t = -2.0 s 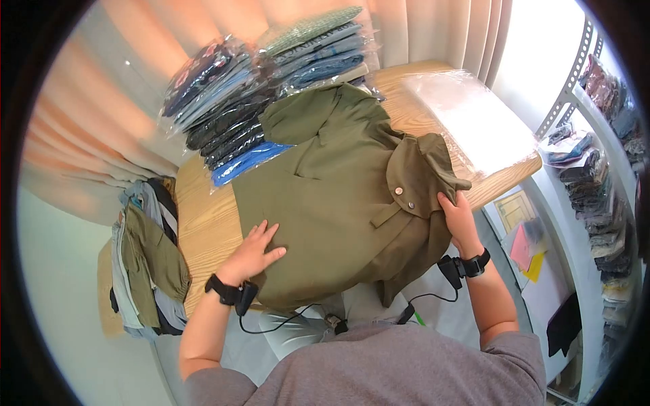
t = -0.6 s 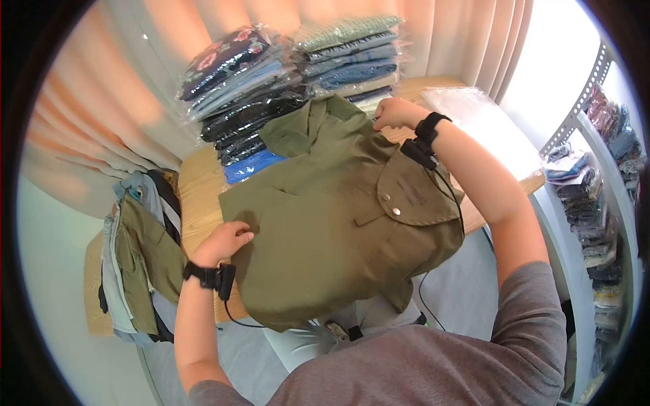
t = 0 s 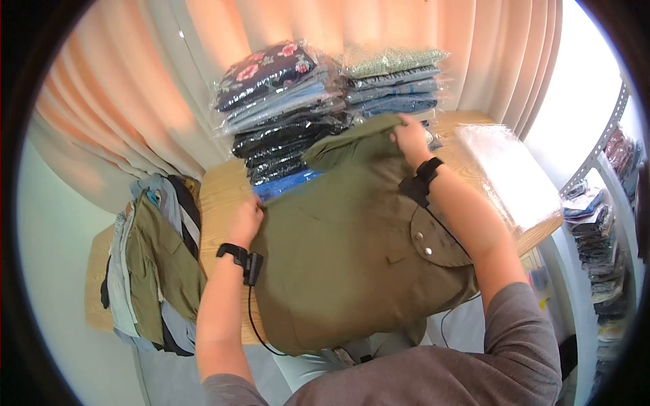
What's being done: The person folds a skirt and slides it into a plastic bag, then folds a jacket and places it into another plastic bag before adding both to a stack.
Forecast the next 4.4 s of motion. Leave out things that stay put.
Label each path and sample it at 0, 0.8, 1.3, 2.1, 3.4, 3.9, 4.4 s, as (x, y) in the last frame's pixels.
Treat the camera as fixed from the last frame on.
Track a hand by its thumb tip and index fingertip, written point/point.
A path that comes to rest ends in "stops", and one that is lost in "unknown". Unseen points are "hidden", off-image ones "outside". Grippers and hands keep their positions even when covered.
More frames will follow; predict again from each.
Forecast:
olive green jacket: (350, 239) (366, 273) (377, 267) (379, 273) (373, 273) (373, 273) (380, 278)
left hand: (257, 210)/(258, 204) (272, 288)/(275, 279) (358, 258)/(366, 245) (377, 369)/(395, 363) (342, 347)/(352, 327) (310, 344)/(316, 333) (418, 381)/(433, 370)
right hand: (393, 129)/(390, 120) (441, 282)/(430, 248) (454, 210)/(447, 184) (445, 196)/(439, 183) (451, 194)/(445, 189) (453, 200)/(442, 188) (452, 202)/(438, 192)

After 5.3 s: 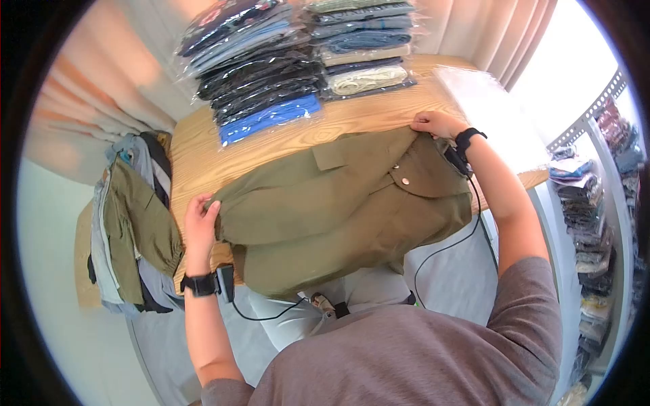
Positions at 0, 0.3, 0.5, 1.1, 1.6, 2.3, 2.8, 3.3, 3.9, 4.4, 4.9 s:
olive green jacket: (340, 208) (338, 208) (339, 209) (321, 193) (315, 184) (318, 184) (317, 191) (301, 170) (311, 164) (321, 163) (326, 152)
left hand: (217, 204)/(212, 197) (231, 210)/(211, 201) (239, 217)/(223, 206) (203, 179)/(188, 171) (215, 162)/(193, 154) (246, 285)/(240, 261) (225, 271)/(226, 262) (211, 201)/(207, 199) (219, 201)/(211, 200) (349, 189)/(338, 160) (301, 117)/(310, 115)
right hand: (412, 126)/(416, 130) (411, 127)/(415, 125) (410, 131)/(415, 120) (400, 94)/(406, 85) (376, 101)/(386, 88) (419, 250)/(422, 233) (411, 259)/(407, 238) (379, 110)/(367, 116) (375, 166)/(391, 143) (347, 204)/(343, 168) (425, 142)/(415, 144)

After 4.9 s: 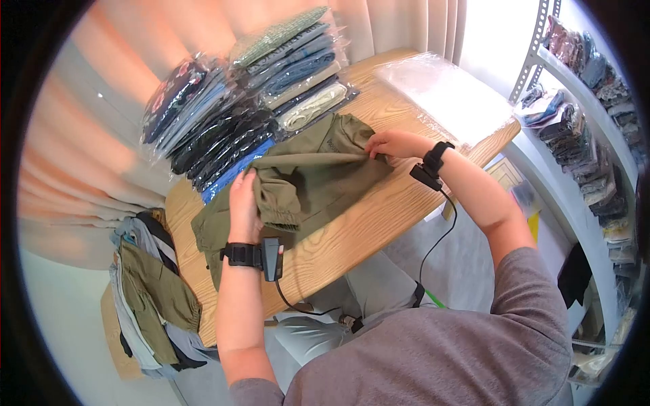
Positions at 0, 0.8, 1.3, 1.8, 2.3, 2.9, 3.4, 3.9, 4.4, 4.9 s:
olive green jacket: (292, 188) (295, 186) (288, 191) (281, 203) (285, 201) (292, 205) (296, 239) stops
left hand: (253, 168)/(261, 164) (232, 170)/(233, 168) (244, 249)/(243, 220) (203, 243)/(204, 233) (230, 283)/(232, 265) (248, 273)/(236, 251) (253, 310)/(239, 286) (255, 308)/(241, 285) (254, 309)/(241, 286) (203, 293)/(199, 289)
right hand: (376, 147)/(369, 152) (378, 163)/(377, 157) (380, 161)/(376, 156) (383, 162)/(381, 156) (389, 161)/(380, 156) (325, 227)/(310, 204) (321, 236)/(304, 205) (323, 174)/(326, 151) (292, 268)/(279, 240) unknown

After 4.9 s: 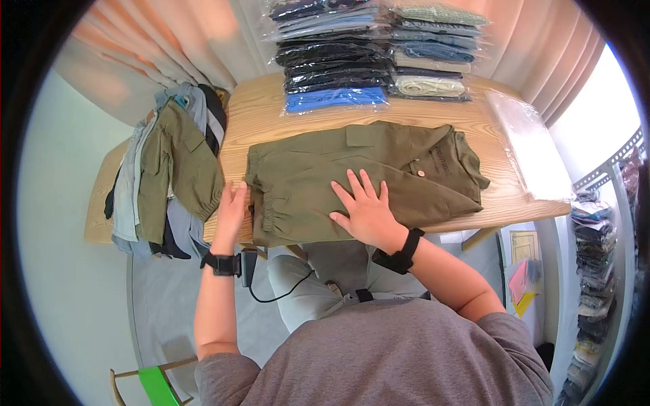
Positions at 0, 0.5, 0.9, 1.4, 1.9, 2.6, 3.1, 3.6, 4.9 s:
olive green jacket: (361, 183) (361, 181) (360, 182) (368, 183) (374, 181) (381, 170) (418, 175) (415, 173) (413, 174)
left hand: (242, 184)/(236, 179) (249, 170)/(248, 188) (259, 168)/(259, 181) (273, 183)/(248, 183) (263, 162)/(262, 171) (280, 142)/(266, 136) (373, 153)/(372, 145) (371, 195)/(370, 169) (353, 173)/(355, 170)

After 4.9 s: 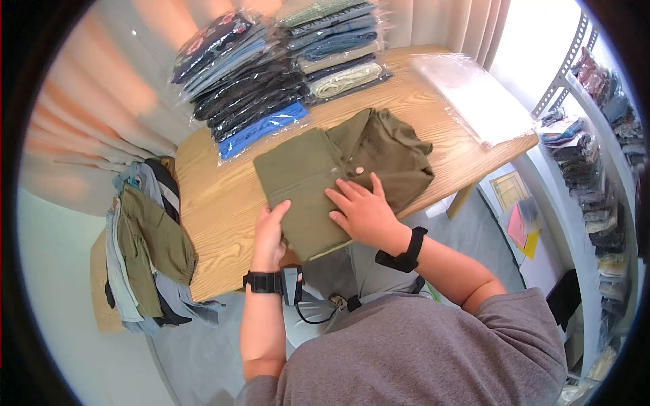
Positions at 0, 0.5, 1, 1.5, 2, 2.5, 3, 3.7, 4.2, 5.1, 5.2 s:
olive green jacket: (343, 178) (357, 172) (365, 177) (362, 181) (359, 186) (354, 191) (340, 151) (326, 183) (339, 178) (406, 146) (406, 146)
left hand: (287, 200)/(291, 195) (342, 154)/(336, 143) (375, 204)/(367, 173) (366, 210)/(362, 186) (362, 214)/(358, 171) (331, 182)/(314, 163) (328, 139)/(322, 124) (322, 223)/(317, 193) (315, 225)/(302, 200) (310, 230)/(292, 211) (311, 229)/(294, 212)
right hand: (335, 214)/(331, 190) (360, 196)/(340, 185) (358, 211)/(349, 187) (362, 226)/(352, 212) (383, 200)/(372, 179) (375, 218)/(360, 191) (376, 206)/(358, 170) (372, 150)/(369, 161) (361, 167)/(352, 157) (483, 127)/(486, 130) (486, 125)/(487, 129)

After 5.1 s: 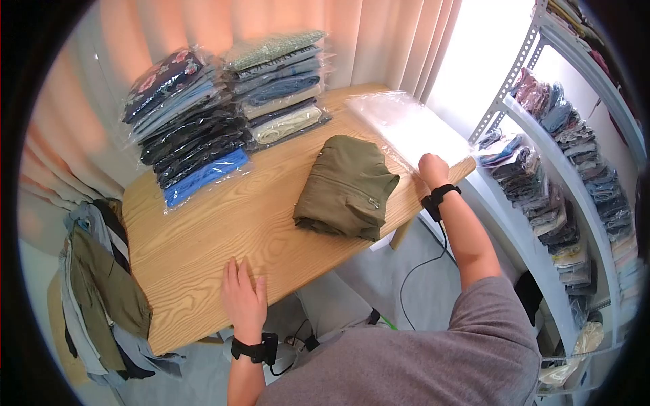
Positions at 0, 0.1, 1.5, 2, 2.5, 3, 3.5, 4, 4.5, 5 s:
olive green jacket: (345, 189) (345, 189) (345, 189) (346, 187) (354, 184) (341, 187) (355, 190) (362, 203) (330, 227) (258, 311)
clear plastic bag: (408, 130) (410, 131) (240, 267) (238, 266) (237, 263) (238, 261) (163, 272) (174, 277) (174, 289) (167, 290)
left hand: (260, 279)/(241, 262) (261, 278)/(243, 262) (201, 302)/(196, 288) (199, 301)/(192, 288) (200, 302)/(193, 288) (200, 302)/(193, 289) (177, 322)/(163, 307) (154, 319)/(138, 309) (224, 324)/(203, 309) (189, 321)/(168, 298)
right hand: (421, 162)/(423, 164) (424, 160)/(425, 163) (314, 269)/(307, 254) (376, 178)/(375, 179) (385, 172)/(380, 177) (361, 180)/(354, 180) (375, 189)/(366, 184) (389, 207)/(377, 201) (357, 230)/(344, 216) (260, 300)/(247, 301)

